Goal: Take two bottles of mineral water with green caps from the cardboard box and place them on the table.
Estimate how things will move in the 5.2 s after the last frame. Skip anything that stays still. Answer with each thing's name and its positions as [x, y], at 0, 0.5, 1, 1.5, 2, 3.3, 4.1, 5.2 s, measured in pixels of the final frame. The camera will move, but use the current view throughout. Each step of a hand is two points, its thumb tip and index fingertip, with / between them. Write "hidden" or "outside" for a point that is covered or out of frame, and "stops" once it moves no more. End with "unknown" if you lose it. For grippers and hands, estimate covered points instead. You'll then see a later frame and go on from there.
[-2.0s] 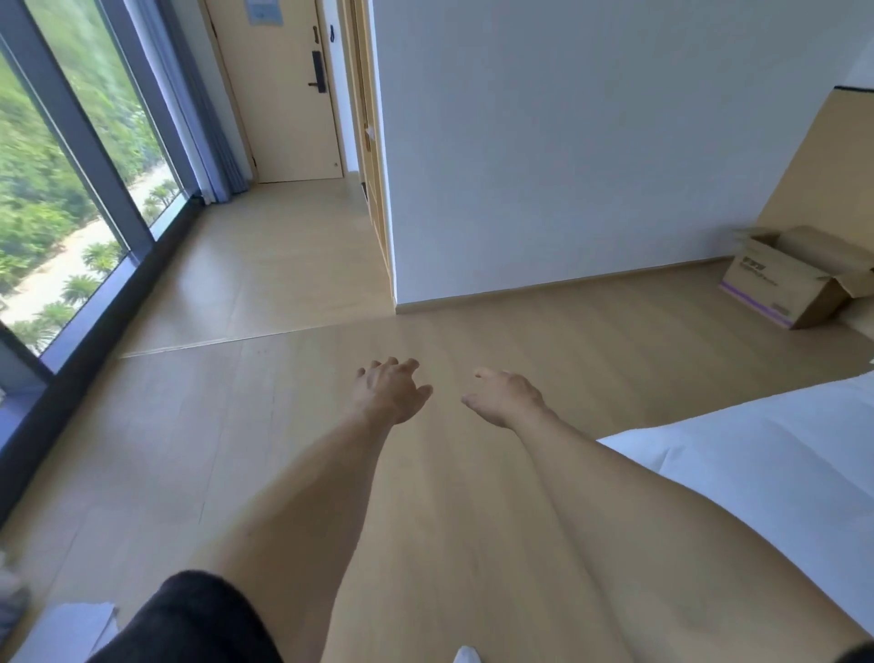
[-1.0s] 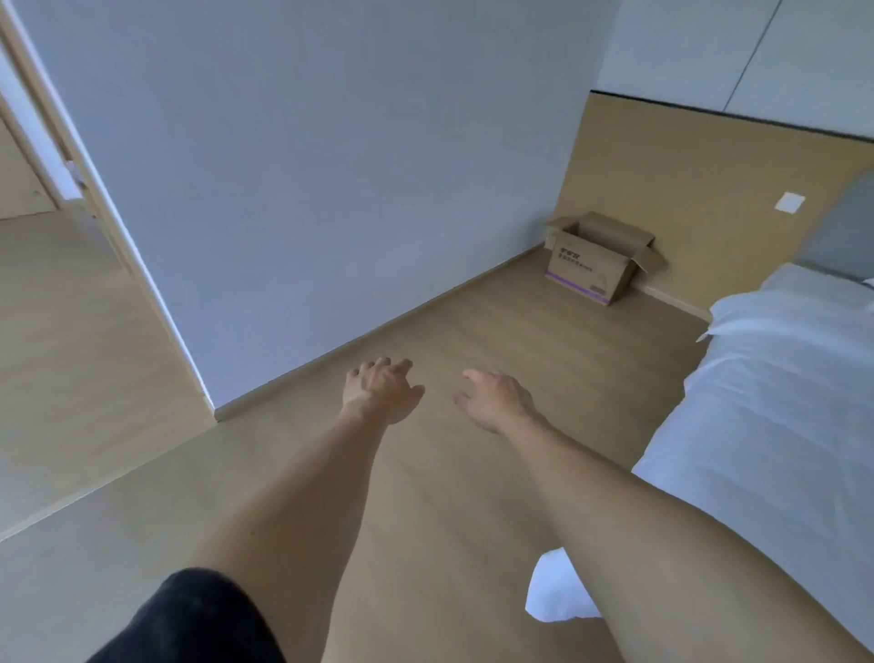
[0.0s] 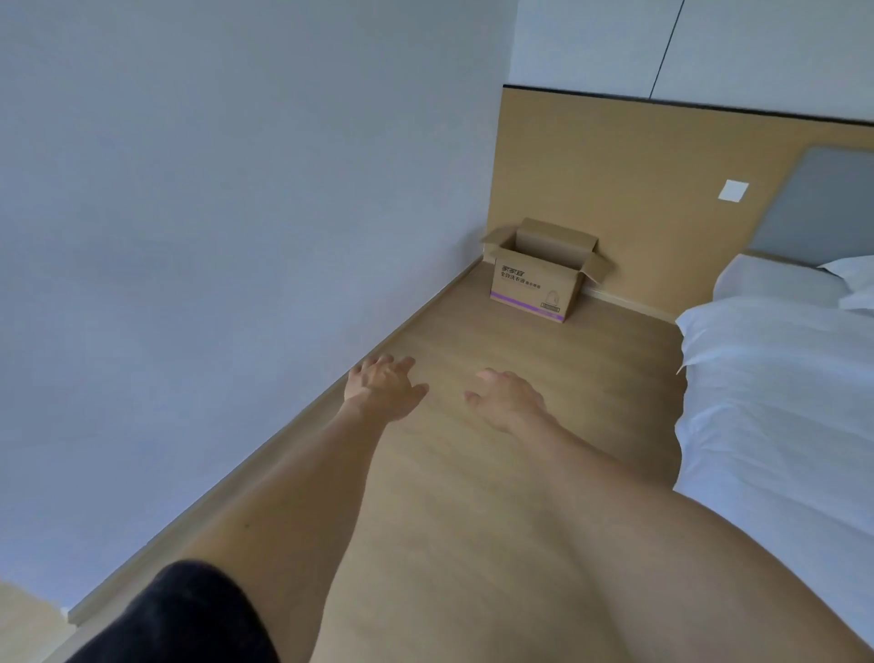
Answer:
left hand: [427, 383]/[410, 362] [497, 307]/[488, 295] [519, 242]/[514, 236] [527, 205]/[525, 202] [536, 188]/[532, 186] [550, 190]/[547, 191] [541, 256]/[542, 256] [533, 278]/[540, 277]
right hand: [465, 392]/[479, 375] [520, 314]/[534, 309] [540, 249]/[553, 249] [545, 215]/[553, 218] [553, 195]/[557, 199] [564, 197]/[569, 201] [553, 265]/[559, 266] [548, 286]/[553, 286]

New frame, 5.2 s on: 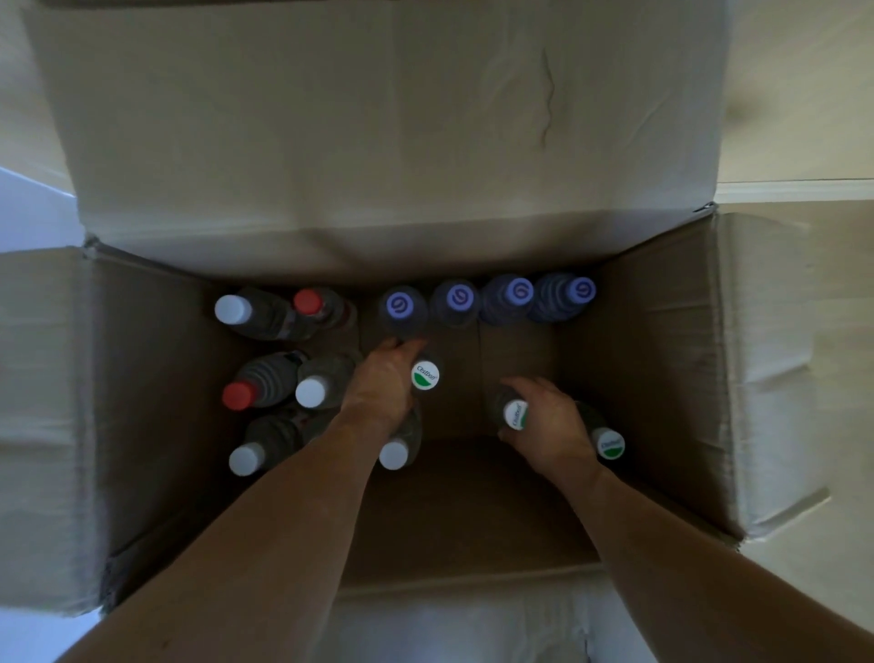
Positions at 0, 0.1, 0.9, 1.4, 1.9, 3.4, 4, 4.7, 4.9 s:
green-label water bottle: [423, 375] [426, 373] [461, 314] hidden hidden hidden hidden hidden hidden
green-label water bottle: [509, 407] [507, 403] [681, 329] hidden hidden hidden hidden hidden hidden
left hand: [409, 387]/[425, 334] [411, 384]/[425, 336] [511, 343]/[475, 195] unknown
right hand: [502, 435]/[505, 378] [498, 433]/[500, 375] [714, 340]/[702, 227] unknown

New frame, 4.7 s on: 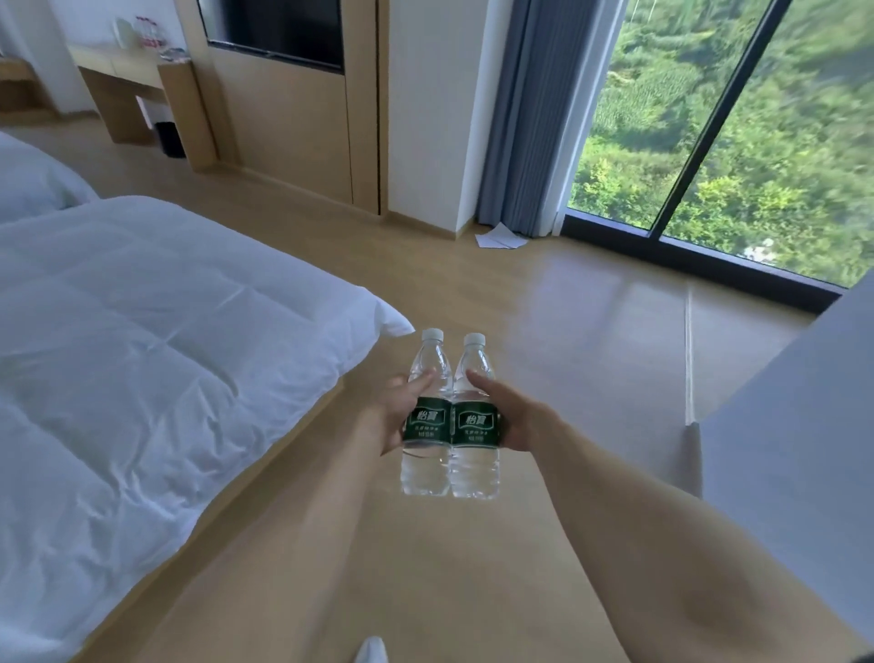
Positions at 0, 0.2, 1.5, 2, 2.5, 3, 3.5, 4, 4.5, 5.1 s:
green-label water bottle: [427, 416] [426, 373] [466, 229] [433, 183] [412, 163] [389, 145] [349, 137] [286, 125] [248, 118] [218, 101]
green-label water bottle: [474, 418] [468, 379] [492, 231] [454, 186] [429, 167] [403, 147] [362, 140] [301, 124] [261, 117] [231, 101]
left hand: [440, 373]/[434, 381] [440, 332]/[436, 343] [474, 204]/[468, 214] [439, 160]/[435, 171] [416, 144]/[408, 153] [388, 129]/[382, 135] [348, 119]/[342, 128] [284, 109]/[278, 115] [244, 103]/[238, 109] [213, 85]/[207, 93]
right hand: [458, 373]/[448, 400] [456, 337]/[448, 363] [485, 205]/[483, 227] [447, 165]/[448, 183] [422, 148]/[423, 165] [393, 130]/[396, 145] [351, 125]/[353, 136] [289, 108]/[293, 122] [249, 102]/[253, 115] [219, 87]/[221, 97]

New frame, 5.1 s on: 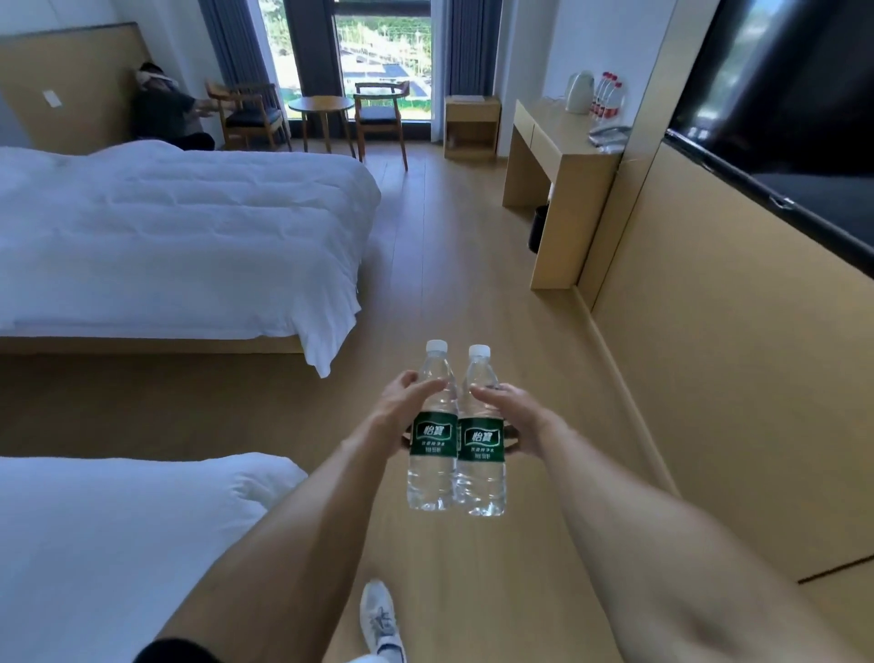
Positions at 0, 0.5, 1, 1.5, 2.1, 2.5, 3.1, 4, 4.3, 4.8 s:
green-label water bottle: [433, 429] [441, 308] [438, 250] [446, 192] [475, 152] [481, 128] [492, 116] [534, 97] [554, 95] [584, 96]
green-label water bottle: [481, 435] [473, 308] [464, 249] [469, 191] [494, 153] [497, 130] [505, 114] [541, 96] [558, 93] [586, 94]
left hand: [449, 380]/[434, 381] [452, 263]/[443, 267] [447, 214]/[440, 215] [457, 159]/[448, 162] [483, 125]/[478, 128] [489, 105]/[486, 108] [500, 93]/[496, 97] [542, 80]/[545, 82] [562, 81]/[566, 81] [588, 86]/[596, 84]
right hand: [465, 391]/[473, 397] [462, 271]/[473, 284] [455, 219]/[463, 230] [462, 164]/[467, 175] [489, 129]/[494, 140] [495, 108]/[500, 119] [503, 95]/[507, 105] [544, 84]/[550, 91] [563, 83]/[570, 90] [590, 89]/[598, 91]

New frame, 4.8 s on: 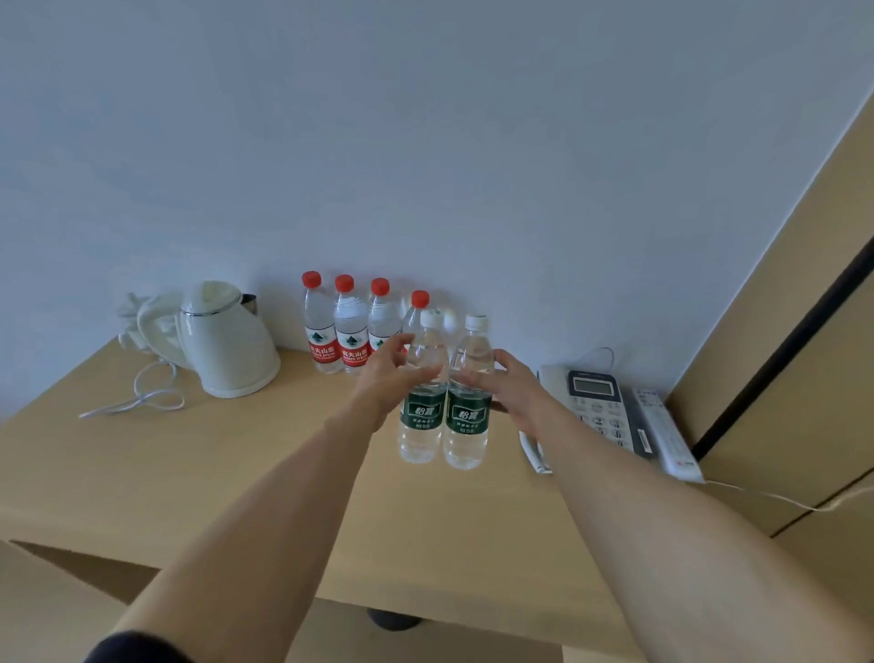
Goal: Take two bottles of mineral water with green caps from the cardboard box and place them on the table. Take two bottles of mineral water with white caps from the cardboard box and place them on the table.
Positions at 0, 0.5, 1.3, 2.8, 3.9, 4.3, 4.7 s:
green-label water bottle: [425, 392] [444, 365] [443, 361] [449, 334] stops
green-label water bottle: [470, 396] [483, 364] [478, 362] [481, 334] [474, 331] stops
left hand: [440, 369]/[418, 341] [452, 367]/[441, 334] [450, 327]/[449, 307] [453, 297]/[455, 277] [398, 279]/[391, 265] [423, 278]/[418, 257] [579, 354]/[575, 320]
right hand: [455, 375]/[471, 360] [473, 368]/[487, 341] [472, 364]/[490, 340] [483, 337]/[500, 316] [483, 331]/[510, 297] [509, 352]/[537, 306] [675, 472]/[717, 420]

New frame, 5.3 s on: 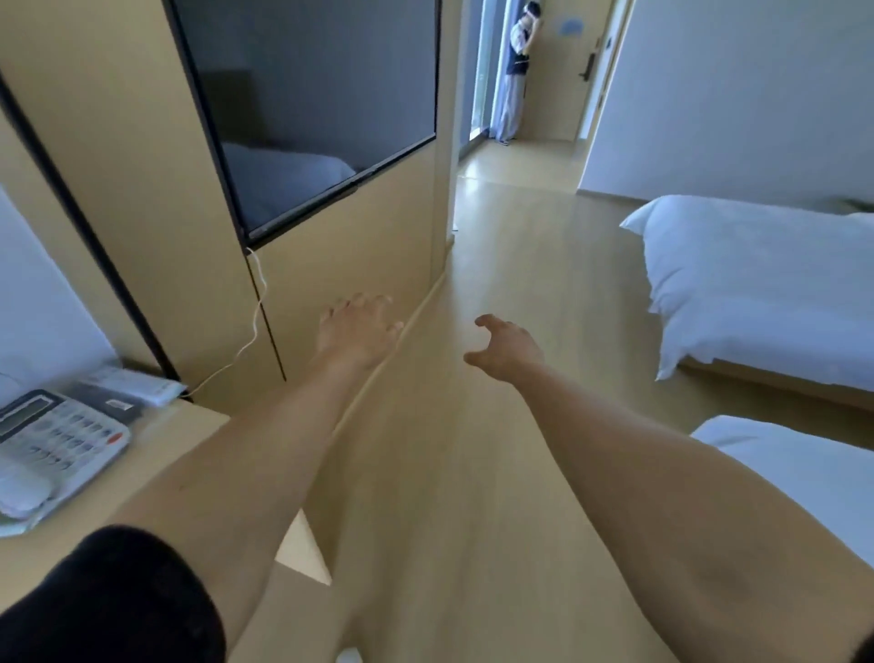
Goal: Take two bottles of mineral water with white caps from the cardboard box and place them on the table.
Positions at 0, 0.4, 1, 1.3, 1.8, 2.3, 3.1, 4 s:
left hand: [398, 322]/[385, 299] [518, 311]/[512, 297] [528, 257]/[529, 251] [545, 245]/[545, 240] [570, 205]/[567, 202] [571, 188]/[568, 187] [582, 160]/[579, 161] [592, 143]/[590, 144]
right hand: [464, 355]/[478, 320] [573, 348]/[587, 325] [578, 286]/[594, 272] [587, 268]/[601, 258] [605, 224]/[613, 217] [599, 202]/[608, 198] [601, 169]/[608, 168] [606, 148]/[612, 147]

